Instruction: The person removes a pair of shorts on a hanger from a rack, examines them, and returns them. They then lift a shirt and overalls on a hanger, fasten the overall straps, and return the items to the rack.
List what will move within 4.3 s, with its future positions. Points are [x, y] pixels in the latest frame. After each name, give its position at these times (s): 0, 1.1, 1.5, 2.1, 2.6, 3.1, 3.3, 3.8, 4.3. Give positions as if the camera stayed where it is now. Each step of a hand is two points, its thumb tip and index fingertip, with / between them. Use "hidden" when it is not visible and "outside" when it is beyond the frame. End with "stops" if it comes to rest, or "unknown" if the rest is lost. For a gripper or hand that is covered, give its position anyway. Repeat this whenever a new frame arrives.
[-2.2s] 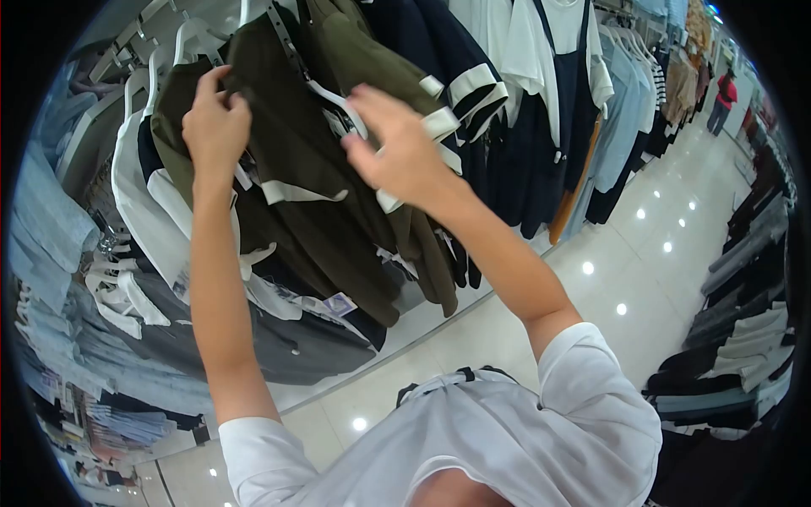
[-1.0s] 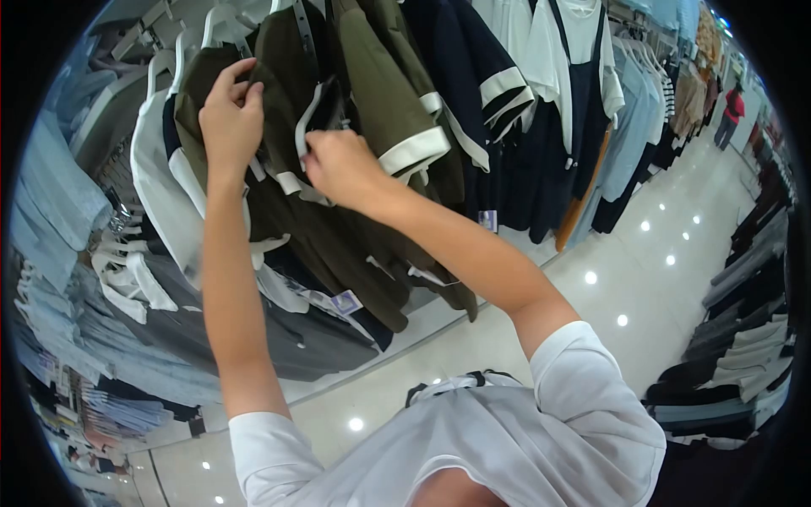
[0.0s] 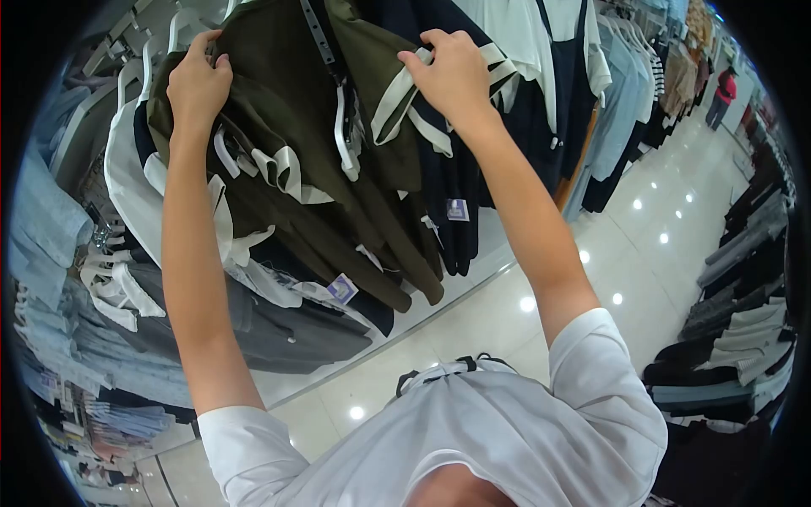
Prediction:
navy shorts with white drawstring waistband on clip hanger: hidden [479, 182] [441, 155] [434, 150] [477, 139] [477, 132] [471, 131] [495, 132] [558, 141]
navy top with white trim on white hanger: [412, 32] [442, 47] [377, 40] [358, 60] [343, 61] [352, 56] [345, 55] [339, 81] [363, 90]
olive top with white trim on hanger: [247, 133] [287, 115] [251, 64] [239, 72] [249, 84] stops
olive top with white trim on hanger: [285, 82] [320, 63] [316, 108] [298, 133] [276, 78] stops
left hand: [223, 55]/[219, 33] [290, 14]/[287, 11] [327, 7]/outside [310, 9]/outside outside outside outside [358, 6]/outside [414, 60]/[400, 67]
right hand: [403, 59]/[426, 35] [411, 47]/[402, 12] [411, 65]/[399, 51] [385, 59]/[396, 70] [412, 50]/[420, 62] [419, 41]/[433, 54] [417, 38]/[424, 49] [498, 48]/[495, 60] [631, 49]/[623, 58]

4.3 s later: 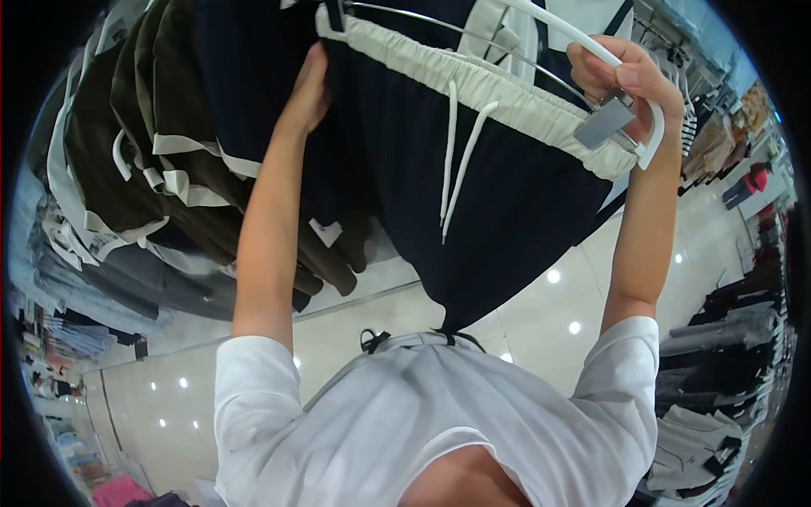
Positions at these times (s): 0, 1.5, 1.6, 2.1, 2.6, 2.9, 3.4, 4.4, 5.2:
navy shorts with white drawstring waistband on clip hanger: [469, 184] [420, 305] [411, 303] [374, 318] [416, 387] [446, 404] [445, 400] [419, 347] [389, 359]
left hand: [318, 49]/[324, 51] [314, 272]/[303, 260] [312, 278]/[300, 264] [281, 299]/[274, 281] [172, 244]/[132, 222] [184, 181]/[140, 153] [201, 163]/[160, 177] [219, 220]/[178, 241] [203, 231]/[186, 231]
right hand: [627, 73]/[613, 86] [564, 94]/[579, 117] [566, 92]/[580, 116] [606, 72]/[608, 103] [561, 110]/[572, 127] [538, 141]/[552, 137] [574, 181]/[568, 112] [370, 304]/[370, 308] [404, 277]/[410, 246]

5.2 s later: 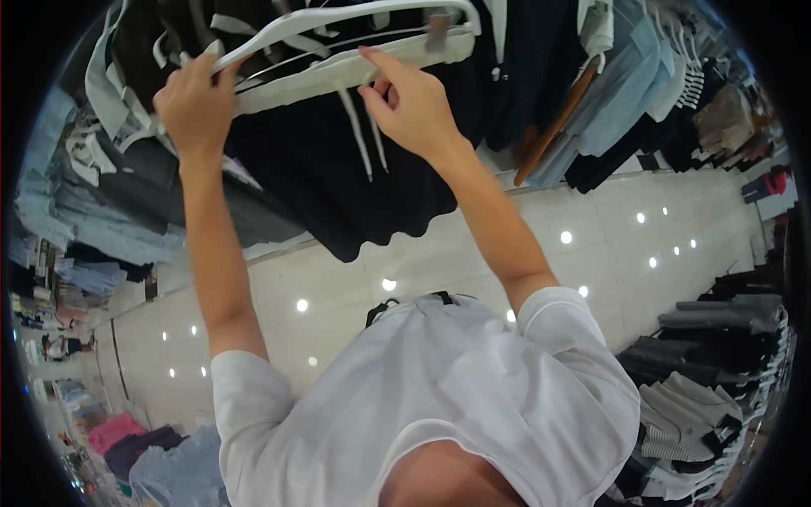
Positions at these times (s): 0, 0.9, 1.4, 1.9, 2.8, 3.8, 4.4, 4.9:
navy shorts with white drawstring waistband on clip hanger: [348, 152] [248, 234] [283, 205] [327, 174] [331, 137] [345, 126] [383, 121] [346, 90]
left hand: [224, 60]/[211, 60] [187, 61]/[195, 42] unknown
right hand: [369, 92]/[373, 63] [256, 211]/[222, 147] unknown

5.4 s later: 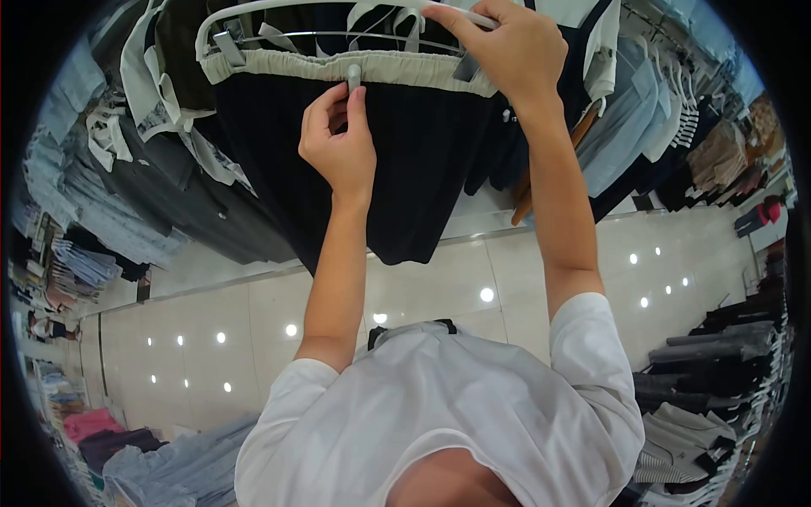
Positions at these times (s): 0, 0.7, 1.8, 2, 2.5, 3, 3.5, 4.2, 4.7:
navy shorts with white drawstring waistband on clip hanger: [374, 152] [381, 172] [302, 195] [305, 201] [367, 201] [406, 149] [294, 142] [259, 85] [310, 65]
navy top with white trim on white hanger: hidden hidden [351, 9] [351, 9] [351, 9] [351, 9] [351, 9] outside [452, 28]
left hand: [360, 90]/[344, 88] [356, 125]/[340, 117] [189, 74]/[196, 77] [195, 80]/[203, 81] [282, 30]/[313, 52] [314, 2]/[348, 49] [242, 37]/[271, 72] outside outside
right hand: [432, 13]/[484, 32] [430, 55]/[470, 45] [301, 305]/[263, 264] [292, 301]/[253, 265] [372, 163]/[354, 150] outside outside outside outside

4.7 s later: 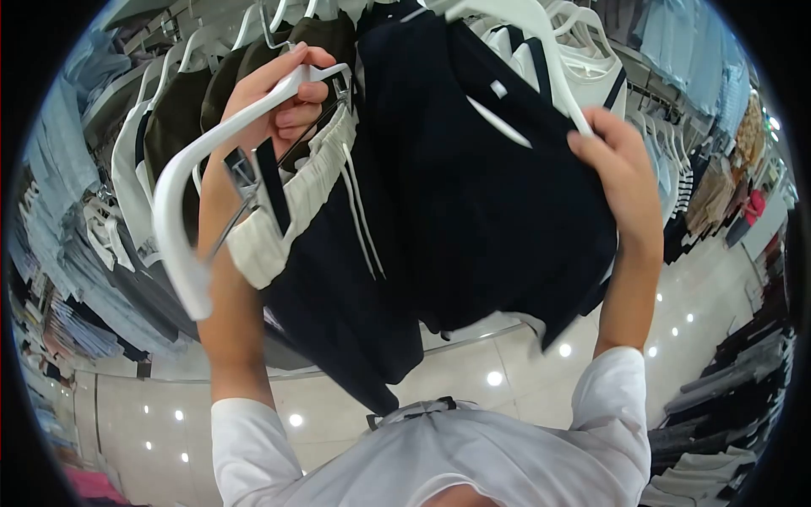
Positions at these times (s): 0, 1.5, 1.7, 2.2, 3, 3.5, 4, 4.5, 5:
navy shorts with white drawstring waistband on clip hanger: [342, 266] [422, 164] [366, 163] [349, 357] [388, 408] [377, 448] [357, 449] [338, 449] [387, 394]
navy top with white trim on white hanger: [494, 196] [548, 335] [560, 333] [535, 316] [381, 376] [318, 386] [290, 384] [312, 356] [353, 309]
left hand: [301, 49]/[327, 60] outside outside [190, 39]/[184, 52] [290, 320]/[267, 266] [203, 328]/[230, 295] [147, 352]/[172, 321] [246, 333]/[254, 310] [282, 272]/[276, 252]
right hand: [574, 137]/[570, 139] [622, 333]/[616, 326] [623, 327]/[616, 319] [625, 300]/[616, 291] [381, 391]/[372, 372] [305, 451]/[306, 424] [327, 471]/[285, 450] [308, 430]/[305, 417] [361, 329]/[360, 333]

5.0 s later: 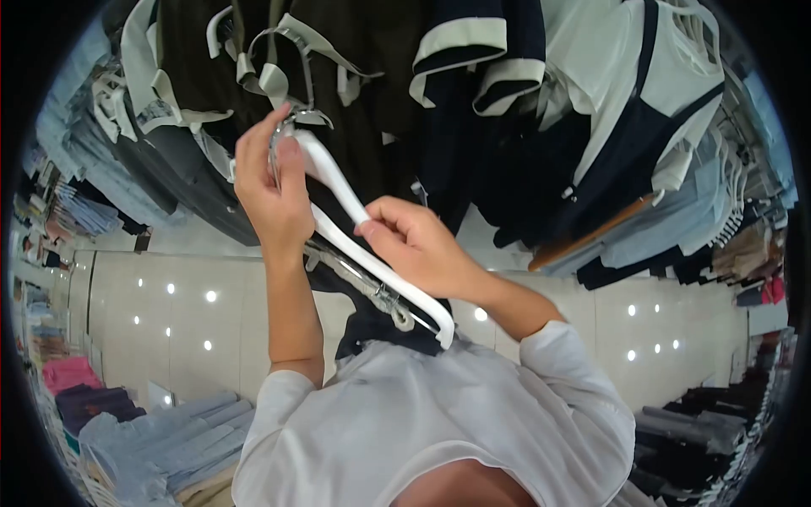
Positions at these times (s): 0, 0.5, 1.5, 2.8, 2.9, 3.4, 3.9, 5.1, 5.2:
navy shorts with white drawstring waistband on clip hanger: [374, 317] [366, 297] [363, 310] [352, 332] [369, 320] [355, 296] [364, 272] [515, 390] [507, 393]
navy top with white trim on white hanger: [361, 203] [460, 177] [619, 289] [439, 266] [432, 253] [417, 188] [424, 188] [375, 309] [362, 324]
left hand: [282, 140]/[281, 116] [230, 184]/[259, 173] [279, 178]/[306, 174] [381, 126]/[363, 77] [390, 97]/[365, 61] [365, 73]/[336, 67] [408, 98]/[368, 60] [309, 154]/[293, 148] [289, 169]/[273, 156]
right hand: [364, 229]/[361, 234] [586, 97]/[591, 93] [675, 158]/[667, 149] [471, 187]/[505, 192] [445, 181]/[473, 184] [399, 273]/[404, 244] [368, 194]/[412, 136] [526, 287]/[508, 298] [504, 263]/[482, 289]

